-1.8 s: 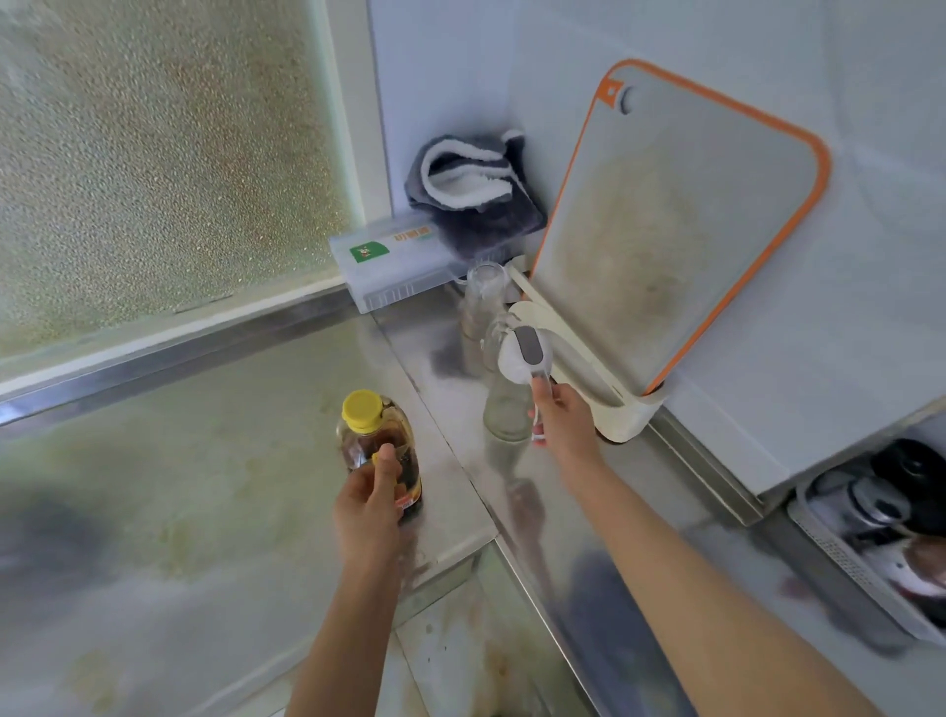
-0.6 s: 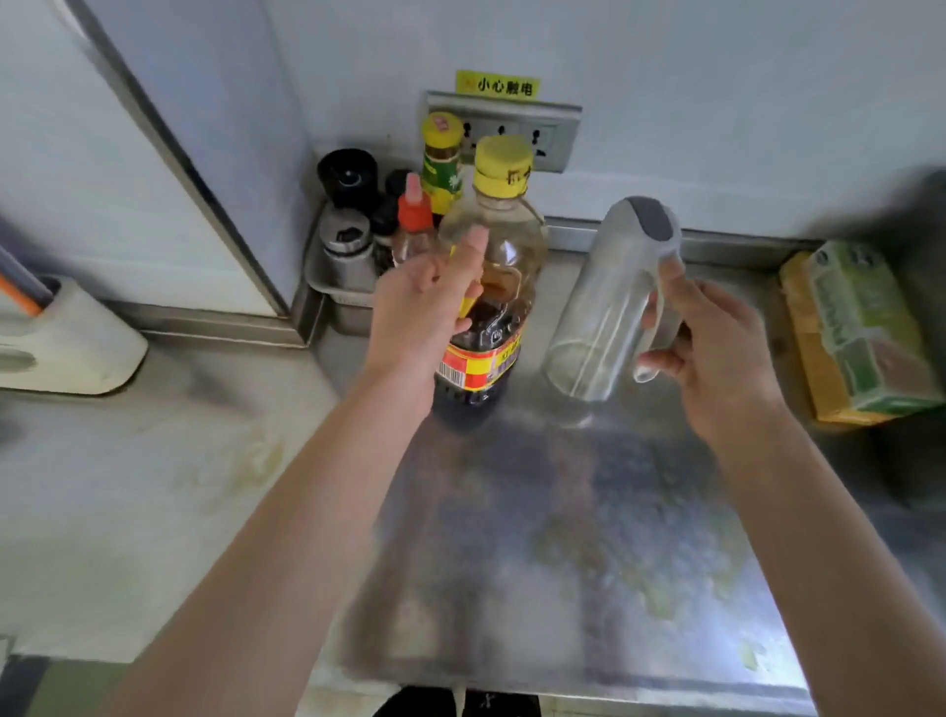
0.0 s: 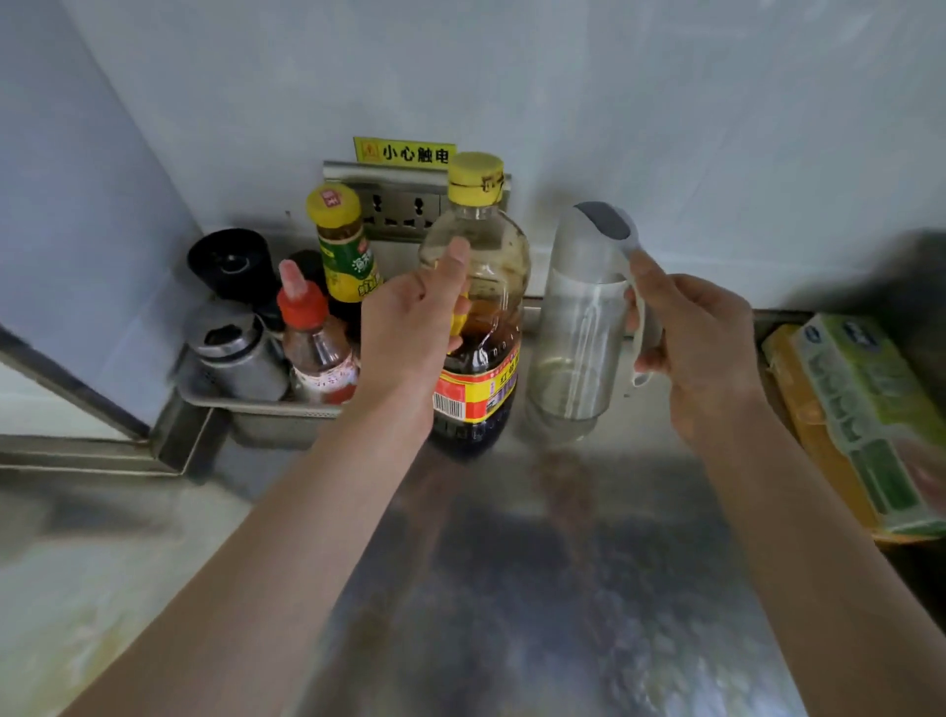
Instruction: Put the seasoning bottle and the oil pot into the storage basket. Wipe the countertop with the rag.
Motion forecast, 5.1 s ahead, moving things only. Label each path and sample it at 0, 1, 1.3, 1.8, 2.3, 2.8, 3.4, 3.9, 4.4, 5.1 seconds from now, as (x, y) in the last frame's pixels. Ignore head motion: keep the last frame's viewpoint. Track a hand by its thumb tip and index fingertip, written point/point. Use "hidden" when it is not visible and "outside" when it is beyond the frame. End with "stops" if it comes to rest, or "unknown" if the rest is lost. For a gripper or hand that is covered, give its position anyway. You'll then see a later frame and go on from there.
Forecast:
large seasoning bottle with yellow cap: (476, 318) (478, 300) (474, 297) (478, 313) (478, 313) (478, 313) (478, 313) hidden hidden hidden
glass oil pot with grey lid and handle: (585, 318) (569, 302) (564, 301) (569, 303) (569, 303) (569, 303) (569, 303) hidden hidden hidden
left hand: (460, 235)/(471, 282) (492, 258)/(499, 288) (479, 305)/(485, 300) (485, 364)/(437, 311) (481, 358)/(422, 292) outside/(440, 671) unknown
right hand: (638, 252)/(625, 300) (598, 291)/(586, 330) (584, 293)/(571, 320) (564, 346)/(614, 310) (540, 358)/(607, 293) outside/(591, 676) unknown

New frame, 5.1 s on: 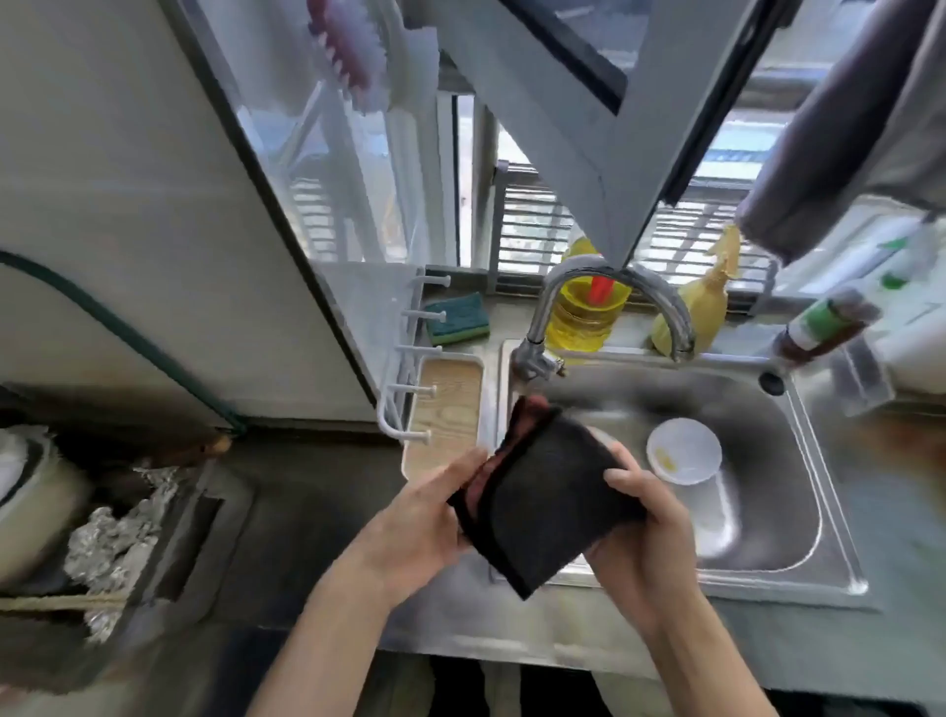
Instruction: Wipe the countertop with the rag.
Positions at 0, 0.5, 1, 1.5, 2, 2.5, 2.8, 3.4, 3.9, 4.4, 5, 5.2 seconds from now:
dark grey and red rag: (544, 495) (810, 561) outside outside outside outside outside outside outside outside outside (899, 527)
left hand: (492, 456)/(519, 464) (817, 538)/(812, 548) outside outside (905, 529)/(869, 493) (890, 527)/(864, 491) (889, 527)/(863, 491) (887, 526)/(864, 493) (854, 549)/(813, 511) (856, 546)/(814, 510) stops
right hand: (600, 484)/(583, 457) (800, 568)/(769, 541) outside outside outside outside outside (926, 477)/(921, 441) outside (910, 641)/(919, 603) (942, 527)/outside (868, 528)/(856, 489)

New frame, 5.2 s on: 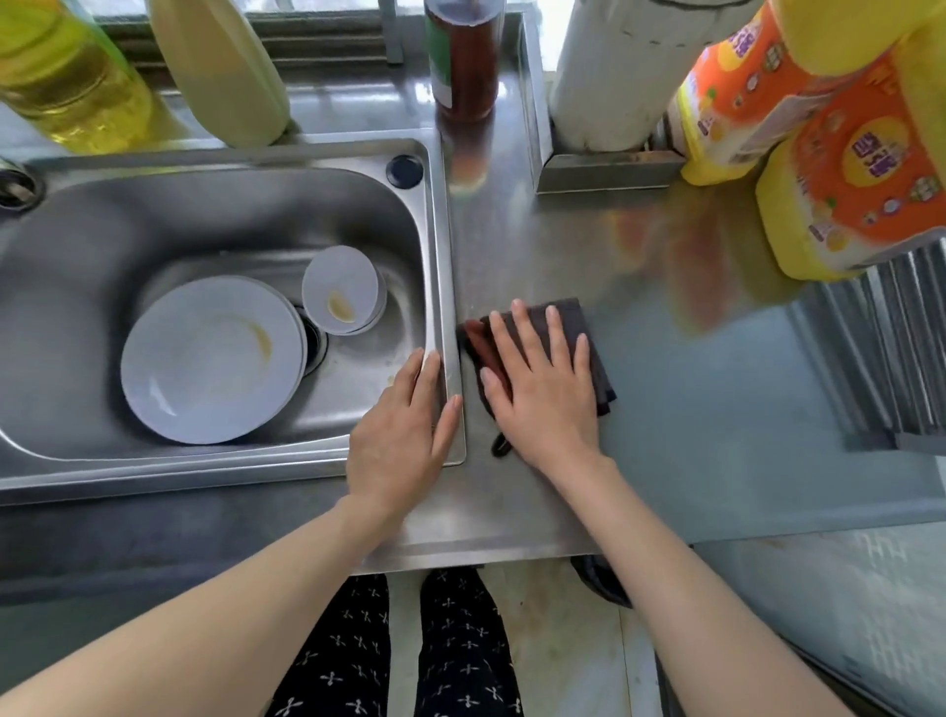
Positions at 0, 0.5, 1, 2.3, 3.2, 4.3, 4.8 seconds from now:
dark grey and red rag: (535, 362) (521, 252) (559, 327) (363, 537) (255, 566) (141, 562) (5, 573)
left hand: (457, 395)/(436, 352) (457, 389)/(434, 344) (455, 392)/(433, 348) (172, 612)/(142, 545) (149, 607)/(148, 534) (228, 532)/(185, 490) (92, 549)/(58, 497)
right hand: (488, 370)/(499, 318) (476, 266)/(475, 218) (517, 348)/(507, 297) (323, 545)/(333, 492) (211, 558)/(229, 485) (314, 488)/(304, 429) (196, 494)/(185, 445)

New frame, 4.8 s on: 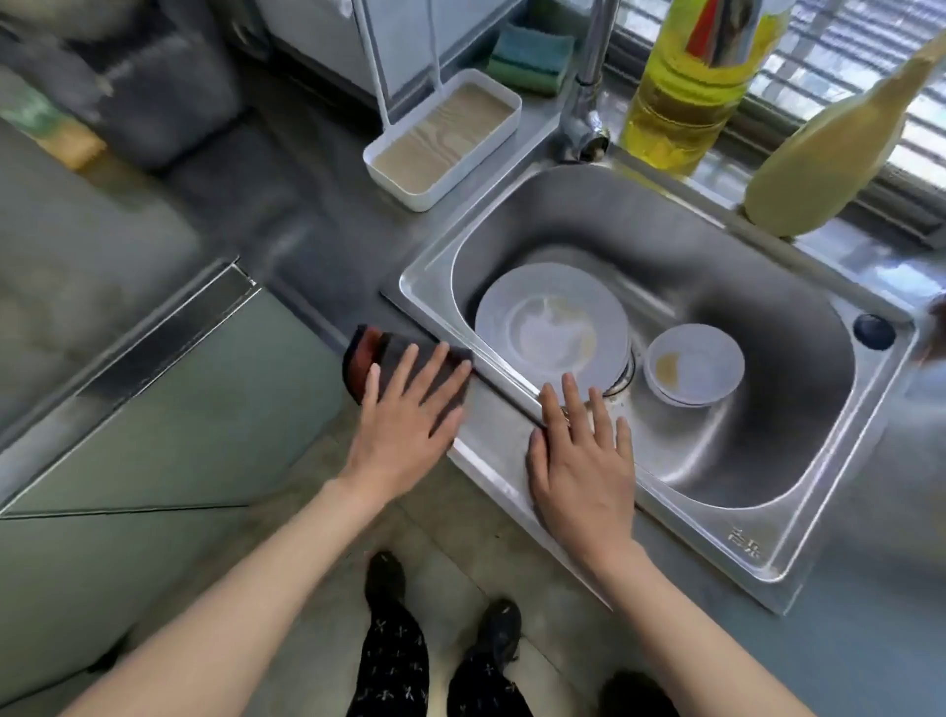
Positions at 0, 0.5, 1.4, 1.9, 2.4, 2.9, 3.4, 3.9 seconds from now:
dark grey and red rag: (406, 377) (420, 376) (368, 312) (306, 269) (313, 230) (299, 205) (272, 211) (220, 236)
left hand: (460, 409)/(462, 356) (476, 414)/(486, 362) (417, 325)/(427, 289) (344, 298)/(365, 262) (344, 263)/(369, 227) (325, 243)/(355, 208) (320, 229)/(330, 185) (268, 244)/(267, 209)
right hand: (541, 433)/(550, 391) (541, 434)/(549, 395) (540, 430)/(551, 391) (382, 280)/(412, 255) stops

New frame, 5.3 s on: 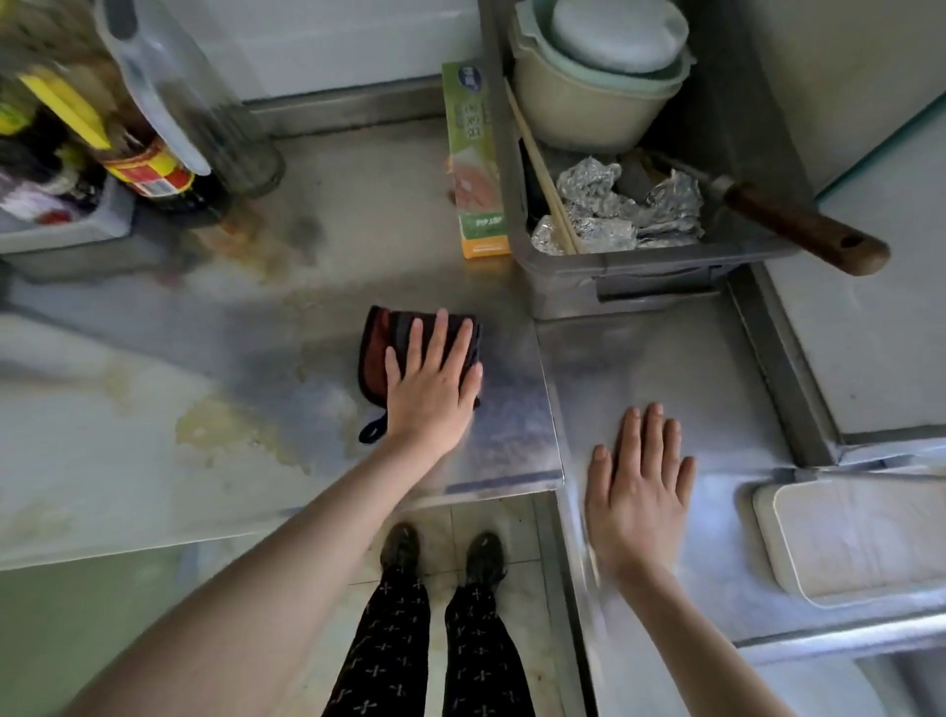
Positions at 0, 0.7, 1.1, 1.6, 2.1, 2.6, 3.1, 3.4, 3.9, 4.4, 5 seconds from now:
dark grey and red rag: (420, 359) (379, 403) (322, 450) (255, 411) (258, 397) (315, 407) (372, 326) (339, 289) (354, 231) (379, 170) (309, 248)
left hand: (476, 365)/(465, 323) (173, 448)/(166, 414) (173, 439)/(171, 412) (134, 452)/(137, 425) (147, 444)/(148, 419) (211, 425)/(180, 401) (260, 326)/(248, 298) (265, 330)/(249, 301) (262, 330)/(245, 299) (260, 328)/(245, 305) (252, 320)/(240, 292)
right hand: (606, 449)/(637, 412) (335, 413)/(333, 367) (275, 464)/(285, 413) (214, 436)/(212, 399) (217, 413)/(220, 368) (277, 422)/(281, 378) (339, 336)/(340, 299) (302, 293)/(311, 255) (319, 240)/(316, 207) (341, 155)/(352, 124) (274, 264)/(264, 236)

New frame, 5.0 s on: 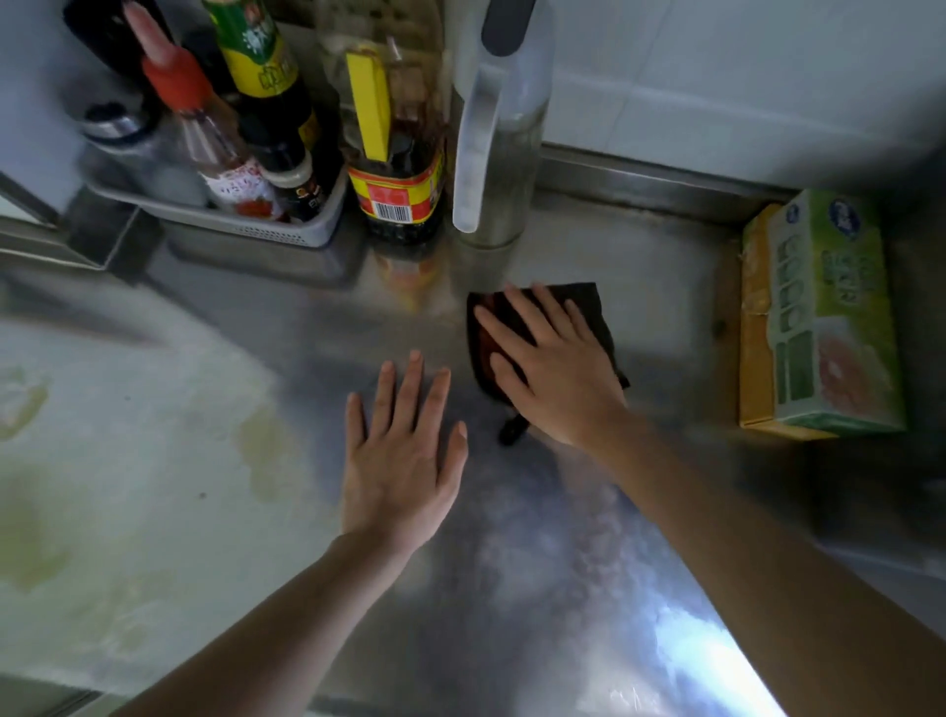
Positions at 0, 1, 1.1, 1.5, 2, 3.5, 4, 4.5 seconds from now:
dark grey and red rag: (542, 343) (490, 363) (423, 350) (419, 409) (363, 618) outside outside (35, 387)
left hand: (460, 422)/(439, 368) (192, 544)/(210, 488) (191, 546)/(211, 490) (203, 548)/(211, 491) (193, 549)/(210, 489) (79, 536)/(57, 475) (58, 466)/(63, 405) (99, 388)/(104, 336)
right hand: (497, 350)/(485, 305) (444, 342)/(472, 301) (372, 334)/(400, 287) (368, 399)/(398, 350) (307, 616)/(330, 540) (245, 481)/(269, 417) (243, 482)/(276, 418) (259, 482)/(288, 422)

